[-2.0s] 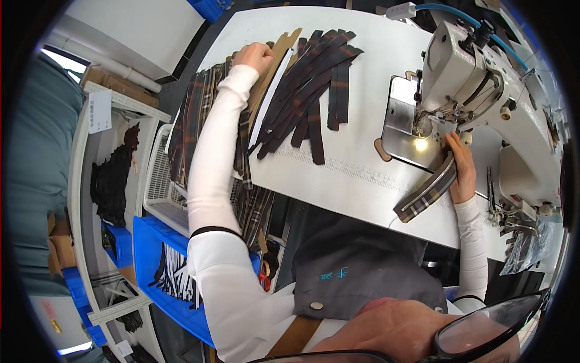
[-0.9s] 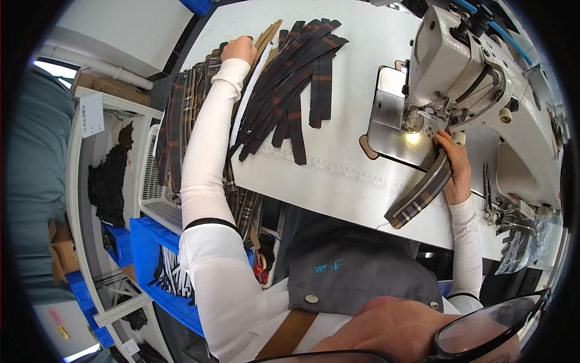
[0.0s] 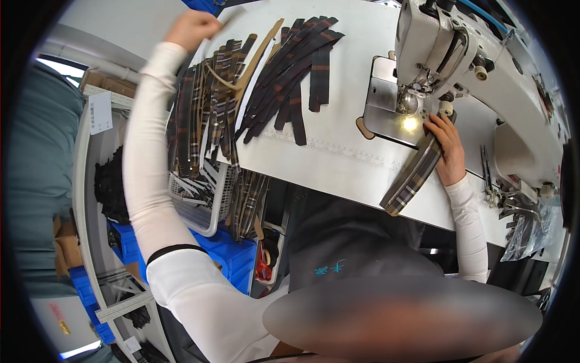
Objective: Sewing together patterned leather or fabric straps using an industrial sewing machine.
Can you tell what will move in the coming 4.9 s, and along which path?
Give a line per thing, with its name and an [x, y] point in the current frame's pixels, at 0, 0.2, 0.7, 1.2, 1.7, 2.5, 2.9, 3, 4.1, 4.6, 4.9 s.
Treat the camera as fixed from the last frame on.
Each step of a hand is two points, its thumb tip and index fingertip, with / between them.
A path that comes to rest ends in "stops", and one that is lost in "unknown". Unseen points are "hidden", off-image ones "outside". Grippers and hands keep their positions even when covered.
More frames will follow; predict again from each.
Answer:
plaid strap with zipper: [418, 169] [419, 184] [375, 163] [403, 174] [419, 183] [415, 175] [413, 173] [414, 173] [400, 163] stops
tan fabric strip: [227, 20] [293, 58] [336, 136] [378, 173] [372, 173] [375, 161] [380, 162] stops
tan fabric strip: [227, 82] [238, 84] [270, 92] [243, 61] stops
left hand: [217, 26]/[216, 26] [282, 58]/[280, 58] [281, 55]/[285, 58] [368, 195]/[396, 172] [370, 183]/[385, 155] [387, 141]/[395, 111] [388, 133]/[393, 111] [391, 132]/[394, 111] [385, 123]/[393, 111] stops
right hand: [430, 141]/[429, 121] [422, 153]/[424, 133] [388, 144]/[384, 128] [413, 152]/[403, 132] [428, 157]/[431, 129] [433, 151]/[426, 130] [431, 146]/[426, 127] [431, 145]/[427, 128] [418, 132]/[415, 121] [416, 132]/[409, 118] [413, 132]/[410, 119]

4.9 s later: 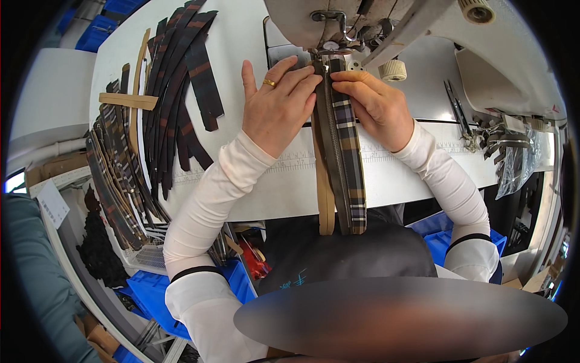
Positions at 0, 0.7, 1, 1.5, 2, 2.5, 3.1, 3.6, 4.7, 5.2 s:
plaid strap with zipper: [343, 142] [337, 150] [337, 159] [333, 158] [332, 153] [332, 154] [337, 154] stops
dark strap with red stripes: hidden hidden hidden [163, 121] [252, 175] [284, 196] [304, 167] [297, 149] [302, 156] [302, 154]
left hand: [309, 96]/[317, 77] [309, 96]/[313, 81] [317, 96]/[320, 79] [161, 57]/[155, 59] [265, 168]/[269, 155] [271, 199]/[291, 171] [308, 109]/[326, 84] [301, 89]/[317, 71] [296, 89]/[311, 76] [292, 87]/[320, 75]
right hand: [350, 98]/[340, 84] [335, 115]/[329, 88] [337, 115]/[328, 88] [333, 115]/[325, 89] [332, 111]/[323, 86] [332, 113]/[324, 88] [330, 116]/[327, 90] stops

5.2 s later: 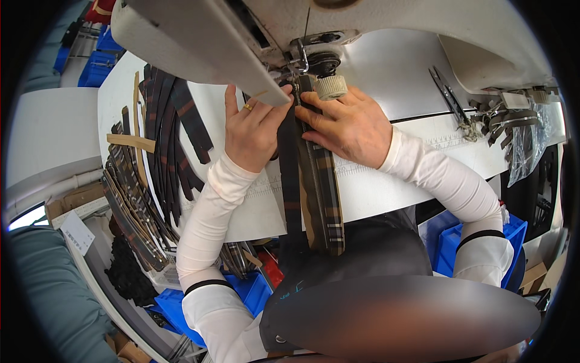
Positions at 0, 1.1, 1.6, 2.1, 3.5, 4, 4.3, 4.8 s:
dark strap with red stripes: [289, 174] [302, 172] [303, 173] [303, 172] stops
left hand: [270, 111]/[293, 94] [290, 119]/[291, 98] [282, 121]/[292, 100] [289, 123]/[296, 97] [287, 119]/[295, 94] [289, 116]/[295, 91] [294, 121]/[296, 95] [288, 113]/[293, 94]

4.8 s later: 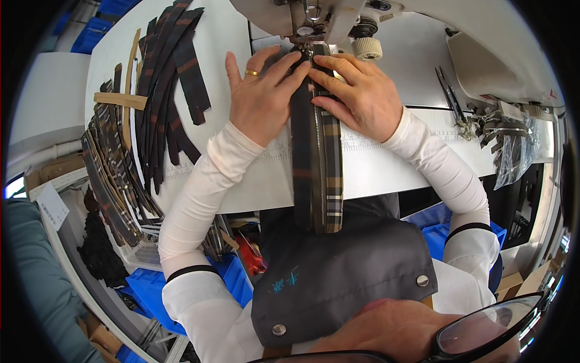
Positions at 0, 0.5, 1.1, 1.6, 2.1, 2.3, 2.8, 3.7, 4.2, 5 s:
plaid strap with zipper: [328, 141] [328, 141] [330, 140] [331, 140] [331, 132] [330, 132] [329, 129] [330, 128] [327, 124] [327, 123]
tan fabric strip: hidden [302, 142] [310, 164] [311, 171] [314, 175] [313, 174] [313, 172] [313, 173] hidden hidden
dark strap with red stripes: [302, 141] [286, 140] [300, 140] [302, 140] [304, 132] [304, 131] [303, 129] [303, 127] [302, 124] [304, 121]
left hand: [294, 84]/[304, 65] [292, 86]/[299, 77] [281, 92]/[307, 77] [289, 98]/[308, 79] [295, 91]/[307, 68] [287, 87]/[307, 65] [292, 87]/[306, 65] [291, 86]/[305, 64] [291, 84]/[305, 61] [299, 174]/[307, 159]
right hand: [319, 100]/[317, 71] [319, 101]/[316, 72] [320, 101]/[318, 67] [321, 103]/[319, 63] [320, 91]/[319, 54] [319, 90]/[318, 52] [339, 40]/[339, 37] [327, 43]/[325, 50] [326, 42]/[333, 56] [347, 202]/[328, 193]

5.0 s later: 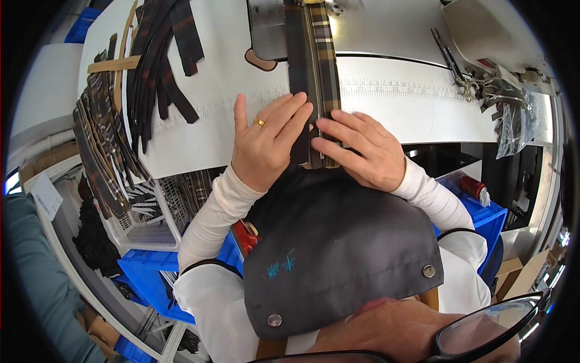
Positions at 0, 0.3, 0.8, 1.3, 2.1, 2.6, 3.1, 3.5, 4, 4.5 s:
tan fabric strip: hidden [313, 94] [313, 164] [313, 164] hidden hidden hidden hidden hidden hidden
left hand: [295, 126]/[304, 108] [288, 134]/[301, 121] [299, 142]/[309, 129] [296, 146]/[310, 130] [304, 145]/[309, 130] [292, 149]/[312, 140] [289, 139]/[305, 134] [292, 50]/[290, 28] [292, 48]/[294, 27] [295, 50]/[299, 25]
right hand: [346, 157]/[326, 144] [343, 156]/[326, 140] [339, 156]/[322, 140] [343, 154]/[330, 141] [326, 161]/[318, 147] [337, 136]/[319, 108] [340, 161]/[323, 134] [339, 166]/[322, 143] stops

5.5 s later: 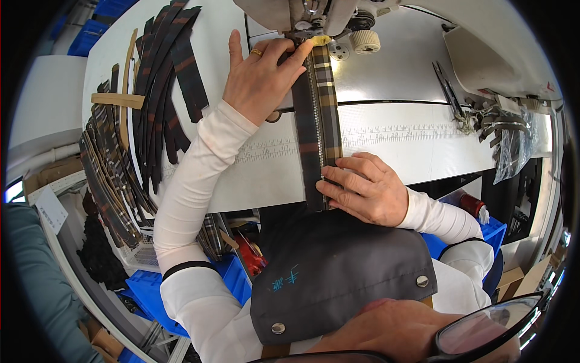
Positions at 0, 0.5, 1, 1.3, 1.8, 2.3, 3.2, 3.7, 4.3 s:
plaid strap with zipper: [326, 118] [325, 118] [328, 117] hidden hidden hidden [327, 108] [326, 108] [326, 104]
dark strap with red stripes: [306, 119] [304, 118] [307, 116] hidden hidden hidden [306, 106] stops
left hand: [297, 70]/[310, 44] [305, 128]/[300, 82] [312, 128]/[303, 82] unknown
right hand: [339, 203]/[326, 184] [354, 108]/[342, 108] [331, 31]/[321, 38] [334, 33]/[321, 39] [327, 32]/[320, 43] [327, 32]/[321, 42] [358, 79]/[348, 70] [340, 196]/[324, 185] [342, 193]/[324, 180]

